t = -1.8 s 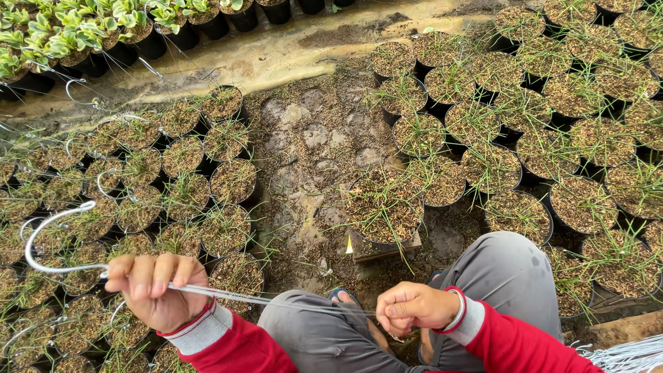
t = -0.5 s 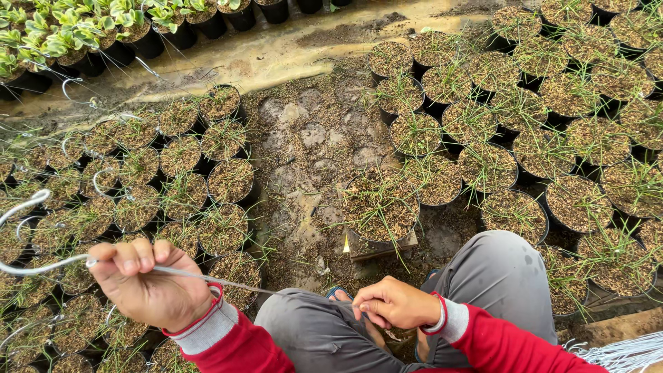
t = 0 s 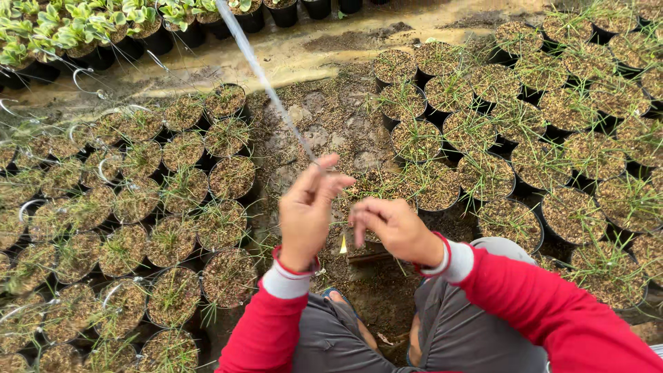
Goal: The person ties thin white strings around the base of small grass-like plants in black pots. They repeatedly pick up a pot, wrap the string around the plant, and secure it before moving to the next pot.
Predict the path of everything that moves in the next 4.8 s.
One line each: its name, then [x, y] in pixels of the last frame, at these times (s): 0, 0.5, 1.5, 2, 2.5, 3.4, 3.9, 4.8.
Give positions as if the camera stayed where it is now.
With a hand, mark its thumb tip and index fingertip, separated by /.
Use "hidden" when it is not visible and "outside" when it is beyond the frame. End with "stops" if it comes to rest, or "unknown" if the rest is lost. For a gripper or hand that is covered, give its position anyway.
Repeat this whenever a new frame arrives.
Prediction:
three-strand wire pot hanger with hook: [292, 126] [333, 140] [358, 159] [325, 141] [337, 131] [406, 205] [416, 213] [376, 193]
left hand: [332, 176]/[333, 153] [360, 201]/[369, 199] [354, 181]/[355, 165] [388, 227]/[385, 182] [382, 221]/[384, 175] [354, 215]/[365, 218] [360, 233]/[369, 238] [374, 220]/[371, 218]
right hand: [361, 216]/[354, 223] [369, 222]/[359, 222] [377, 219]/[369, 219] [377, 216]/[370, 212] [377, 217]/[369, 216] [528, 192]/[521, 188] [516, 173]/[517, 174] [381, 214]/[377, 209]

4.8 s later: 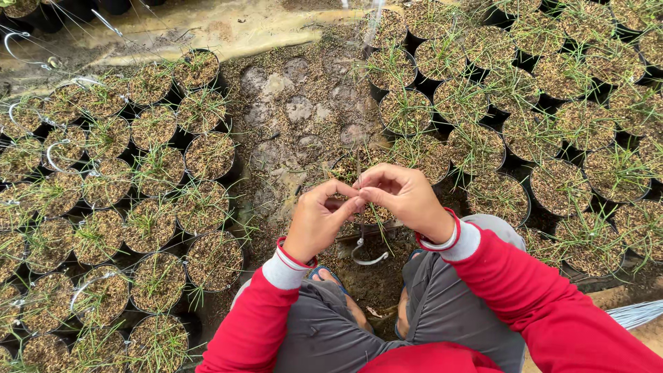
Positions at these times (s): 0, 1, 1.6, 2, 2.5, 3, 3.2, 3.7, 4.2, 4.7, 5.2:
three-strand wire pot hanger with hook: [359, 171] [363, 161] [367, 149] [390, 140] [417, 134] [416, 126] [414, 119] [410, 110] [435, 119] [432, 115] [404, 92]
left hand: [359, 200]/[356, 198] [353, 189]/[352, 187] [355, 192]/[357, 157] [315, 162]/[299, 131] [369, 182]/[370, 164] [352, 171]/[357, 159] [348, 170]/[350, 158] [347, 175]/[349, 156] [353, 185]/[358, 168] [344, 190]/[348, 173] [325, 172]/[324, 161]
right hand: [366, 193]/[362, 187] [362, 182]/[360, 180] [360, 180]/[359, 184] [387, 151]/[384, 152] [432, 119]/[430, 119] [384, 150]/[382, 140] [381, 153]/[376, 142] [369, 165]/[363, 160] [400, 139]/[395, 136] [460, 95]/[458, 93] [384, 139]/[377, 135]

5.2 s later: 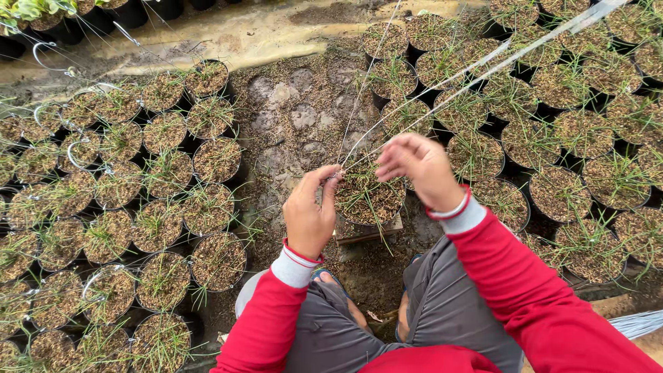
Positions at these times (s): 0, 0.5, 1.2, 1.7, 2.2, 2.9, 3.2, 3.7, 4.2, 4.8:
three-strand wire pot hanger with hook: [414, 104] [416, 116] [434, 128] [443, 136] [407, 110] [377, 125] [414, 128] [427, 140] [427, 146] [420, 121]
left hand: [335, 179]/[334, 168] [337, 179]/[339, 169] [343, 185]/[344, 179] [342, 196]/[345, 190] [327, 185]/[330, 176] [325, 179]/[328, 178] [337, 183]/[338, 177] [353, 195]/[353, 188] [352, 197]/[352, 188] [338, 189]/[334, 180]
right hand: [394, 150]/[387, 145] [370, 178]/[360, 174] [388, 143]/[370, 148] [410, 130]/[394, 138] [389, 143]/[382, 118] [366, 164]/[358, 152] [354, 177]/[344, 151] [364, 169]/[353, 168] [393, 137]/[380, 156] [365, 168]/[346, 160]

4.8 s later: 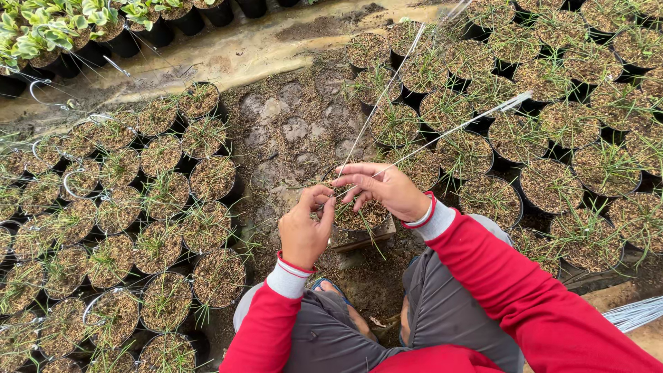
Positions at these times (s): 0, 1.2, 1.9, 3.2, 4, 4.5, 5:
three-strand wire pot hanger with hook: [404, 130] [342, 110] [362, 146] [382, 166] [383, 180] [318, 135] [313, 116]
left hand: [331, 200]/[326, 191] [269, 174]/[261, 170] [287, 195]/[283, 194] [303, 217]/[306, 223] [303, 221]/[306, 225] [235, 178]/[238, 171] [178, 149]/[197, 143]
right hand: [355, 178]/[337, 171] [435, 108]/[403, 107] [452, 107]/[442, 107] [487, 104]/[465, 89] [459, 111]/[467, 129] [489, 85]/[469, 81] [424, 137]/[438, 93]

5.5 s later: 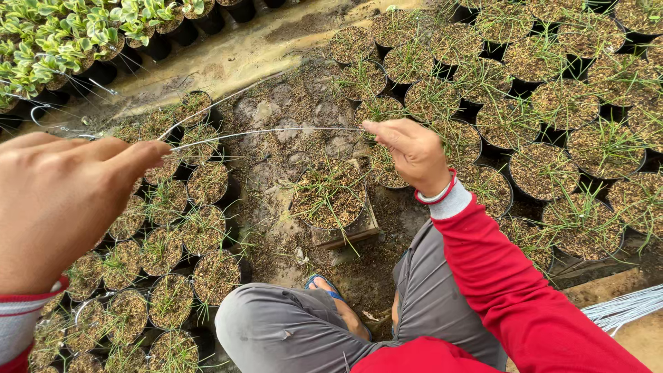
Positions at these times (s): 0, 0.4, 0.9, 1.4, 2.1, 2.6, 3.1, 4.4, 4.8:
three-strand wire pot hanger with hook: [269, 130] [239, 140] [190, 81] [243, 100] [288, 139] [238, 200] [195, 252] [178, 265] [177, 262]
left hand: [134, 172]/[153, 157] [83, 157]/[115, 130] [82, 108]/[111, 82] [160, 100]/[161, 102] [233, 107]/[233, 102] [296, 128]/[302, 107] [323, 254]/[332, 238] [340, 257]/[344, 231] [330, 259]/[341, 242]
right hand: [390, 137]/[366, 123] [368, 156]/[347, 145] [331, 199]/[320, 190] [329, 207]/[335, 207] [335, 236]/[338, 237] [350, 214]/[354, 216] [365, 202]/[369, 204] stops

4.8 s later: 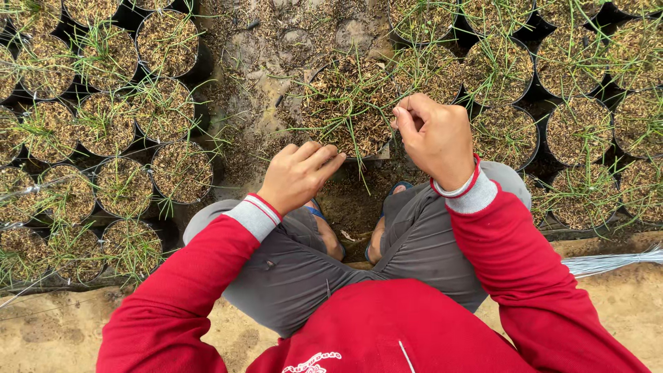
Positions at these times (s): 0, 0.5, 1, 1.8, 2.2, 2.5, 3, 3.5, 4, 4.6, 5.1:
three-strand wire pot hanger with hook: [114, 164] [105, 165] hidden hidden outside outside outside outside outside outside outside
black pot with grass-like plant: [350, 107] [350, 107] [361, 101] [352, 98] [358, 94] [363, 93] [357, 91] [361, 93] [361, 94] [354, 88] [361, 84]
left hand: [327, 171]/[343, 153] [336, 164]/[346, 150] [338, 105]/[345, 101] [355, 114]/[357, 87] [360, 109]/[368, 86] [358, 108]/[367, 87] [355, 109]/[365, 90] [356, 108]/[365, 90] [356, 109]/[365, 90] [373, 123]/[363, 90] [371, 117]/[365, 101]
right hand: [397, 109]/[397, 112] [399, 105]/[399, 108] [399, 110]/[394, 88] [383, 107]/[383, 88] [380, 110]/[381, 87] [379, 109]/[380, 88] [375, 109]/[376, 92] [376, 109]/[377, 91] [376, 109]/[377, 93] [370, 102]/[369, 80] [374, 107]/[369, 83]

